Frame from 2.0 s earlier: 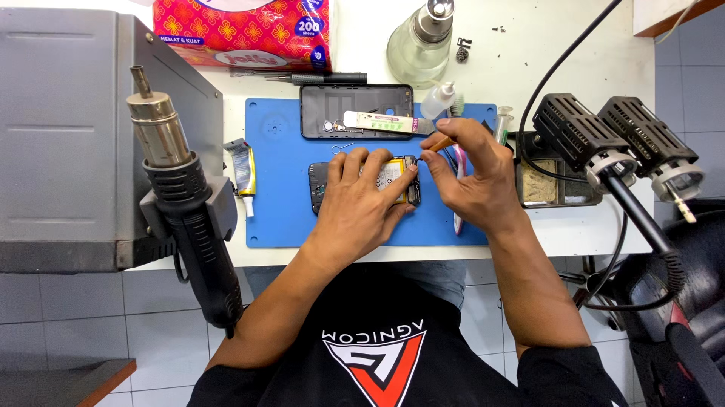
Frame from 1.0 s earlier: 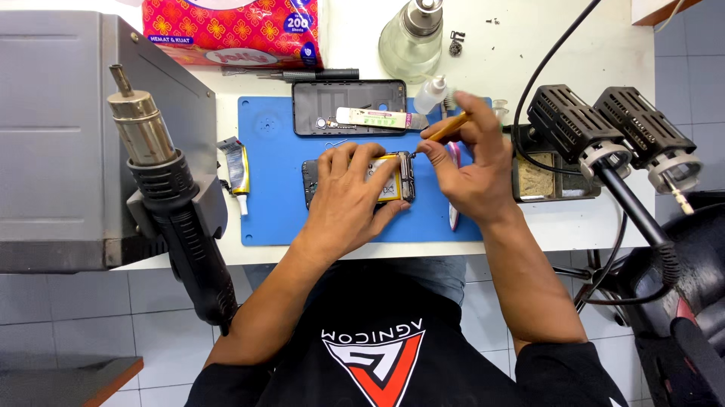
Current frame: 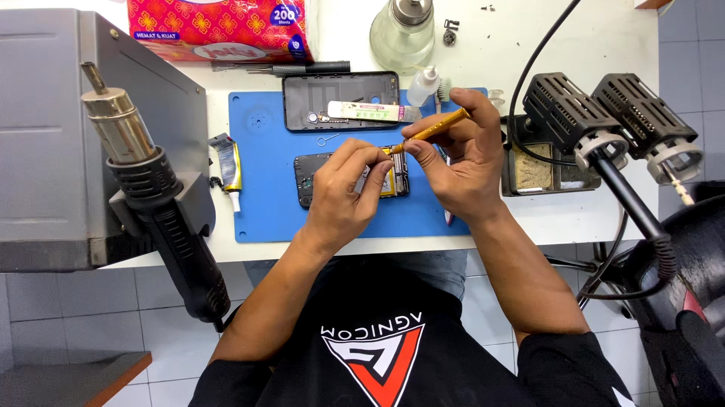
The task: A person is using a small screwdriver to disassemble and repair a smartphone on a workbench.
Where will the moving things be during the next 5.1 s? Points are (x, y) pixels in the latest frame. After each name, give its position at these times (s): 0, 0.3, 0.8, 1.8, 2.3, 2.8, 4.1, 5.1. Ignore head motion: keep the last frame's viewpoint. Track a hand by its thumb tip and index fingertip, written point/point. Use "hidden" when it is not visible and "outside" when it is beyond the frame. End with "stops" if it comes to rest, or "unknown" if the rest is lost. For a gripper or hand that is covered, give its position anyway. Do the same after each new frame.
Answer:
gold precision screwdriver: (432, 131) (447, 130) (443, 135) (453, 134) (437, 151) (426, 157) (423, 151) (425, 157)
left hand: (386, 158)/(391, 161) (367, 149)/(374, 161) (362, 151)/(375, 166) (394, 174)/(382, 154) (390, 199)/(382, 150) stops
right hand: (408, 144)/(456, 90) (422, 139)/(484, 87) (418, 148)/(481, 99) (426, 145)/(480, 94) (419, 163)/(437, 114) (427, 164)/(424, 126) (412, 166)/(414, 120) (415, 172)/(421, 125)

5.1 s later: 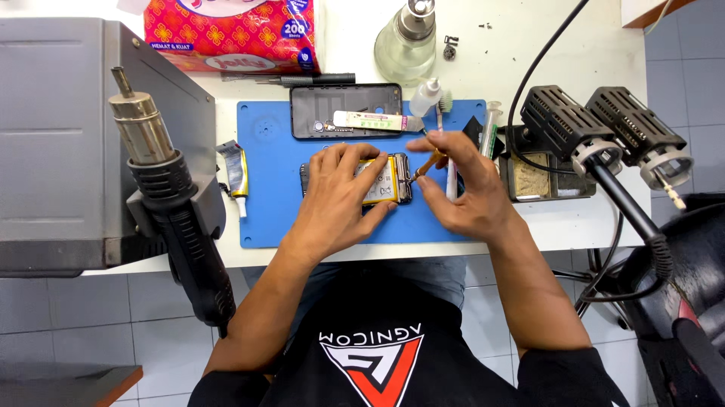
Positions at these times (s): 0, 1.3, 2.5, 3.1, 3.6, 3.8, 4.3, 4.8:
gold precision screwdriver: (428, 164) (426, 167) (421, 170) (423, 170) (450, 149) (448, 151) (453, 150) (467, 146)
left hand: (388, 204)/(386, 159) (389, 204)/(385, 160) (389, 204)/(385, 159) (388, 204)/(385, 158) (394, 183)/(400, 171) (393, 185)/(402, 175) (397, 177)/(399, 178) (385, 169)/(390, 175)
right hand: (418, 179)/(425, 133) (415, 179)/(421, 143) (411, 177)/(416, 147) (413, 176)/(419, 142) (426, 163)/(475, 107) (425, 165)/(473, 107) (426, 164)/(483, 110) (446, 155)/(511, 106)

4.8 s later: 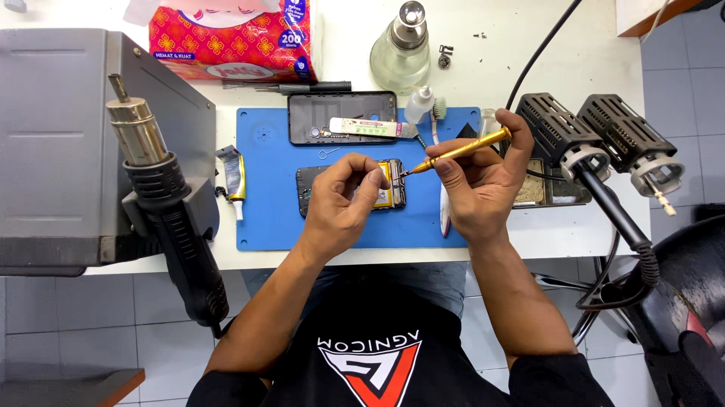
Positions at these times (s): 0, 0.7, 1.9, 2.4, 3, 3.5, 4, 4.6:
gold precision screwdriver: (459, 151) (465, 155) (460, 168) (459, 176) (441, 173) (433, 180) (427, 187) (414, 189)
left hand: (377, 174)/(382, 180) (376, 179)/(378, 174) (382, 172)/(388, 189) (381, 173)/(394, 186) (385, 207)/(383, 169) (384, 204)/(380, 164) stops
right hand: (438, 160)/(501, 112) (447, 161)/(511, 114) (431, 180)/(509, 142) (429, 186)/(510, 153) (422, 183)/(456, 140) (418, 190)/(443, 147) (415, 196)/(430, 160) (411, 193)/(405, 166)

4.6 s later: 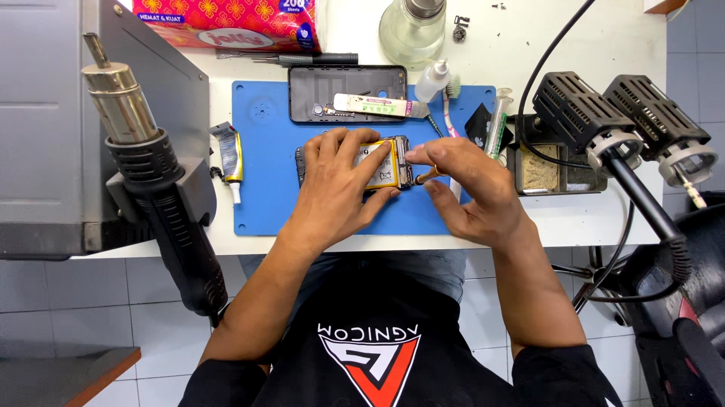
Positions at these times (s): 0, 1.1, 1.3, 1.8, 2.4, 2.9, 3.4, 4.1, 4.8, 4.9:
gold precision screwdriver: (428, 175) (427, 166) (423, 167) (423, 171) (423, 169) (426, 169) (433, 165) (427, 169) (432, 165) (436, 158)
left hand: (392, 188)/(390, 146) (421, 183)/(421, 175) (431, 191)/(424, 164) (426, 190)/(428, 167) (410, 188)/(429, 168) (406, 180)/(429, 156) (373, 156)/(393, 135) (382, 158)/(399, 142) (393, 165)/(401, 153) (396, 165)/(402, 155)
right hand: (424, 180)/(421, 150) (414, 175)/(417, 142) (422, 167)/(416, 139) (422, 171)/(415, 144) (421, 169)/(418, 143) (420, 166)/(420, 142) (417, 168)/(430, 140) (416, 176)/(415, 152) (413, 176)/(428, 138) (419, 173)/(433, 132)

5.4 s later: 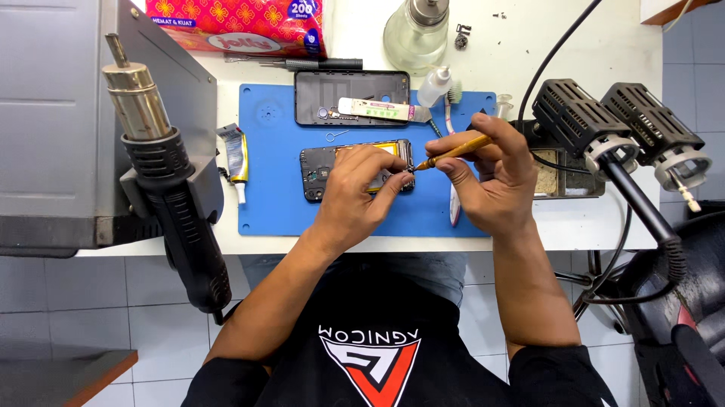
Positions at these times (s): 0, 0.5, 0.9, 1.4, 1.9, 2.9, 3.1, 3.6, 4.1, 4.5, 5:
gold precision screwdriver: (455, 151) (441, 146) (449, 138) (440, 139) (443, 140) (444, 147) (432, 160) (427, 163) (415, 171) stops
left hand: (408, 173)/(409, 167) (389, 158)/(395, 163) (366, 149)/(377, 159) (363, 150)/(377, 164) (362, 151)/(377, 165) (388, 195)/(389, 154) (386, 189)/(386, 158) (385, 191)/(388, 158) (408, 194)/(411, 170) (414, 183)/(421, 175) (421, 190)/(423, 170)
right hand: (444, 162)/(480, 113) (425, 157)/(465, 109) (437, 146)/(499, 100) (427, 147)/(487, 102) (427, 148)/(488, 108) (427, 159)/(448, 110) (417, 171)/(424, 133) (415, 174)/(416, 139) (409, 177)/(400, 155) (422, 167)/(409, 141) (418, 171)/(406, 147)

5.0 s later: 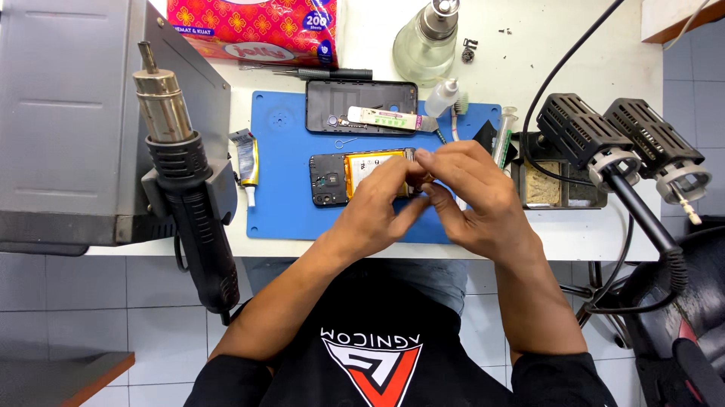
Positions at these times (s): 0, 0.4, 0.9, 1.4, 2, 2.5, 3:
gold precision screwdriver: (424, 181) (422, 179) (422, 178) (417, 182) hidden hidden (450, 161)
left hand: (427, 197)/(429, 178) (423, 194)/(432, 181) (421, 193)/(430, 178) (421, 192)/(428, 182) (422, 198)/(413, 191) (432, 207)/(422, 180) (360, 178)/(371, 164)
right hand: (425, 178)/(415, 155) (417, 183)/(414, 151) (414, 187)/(413, 146) (415, 188)/(411, 155) (410, 192)/(402, 190) (421, 191)/(411, 196) (443, 157)/(469, 112)

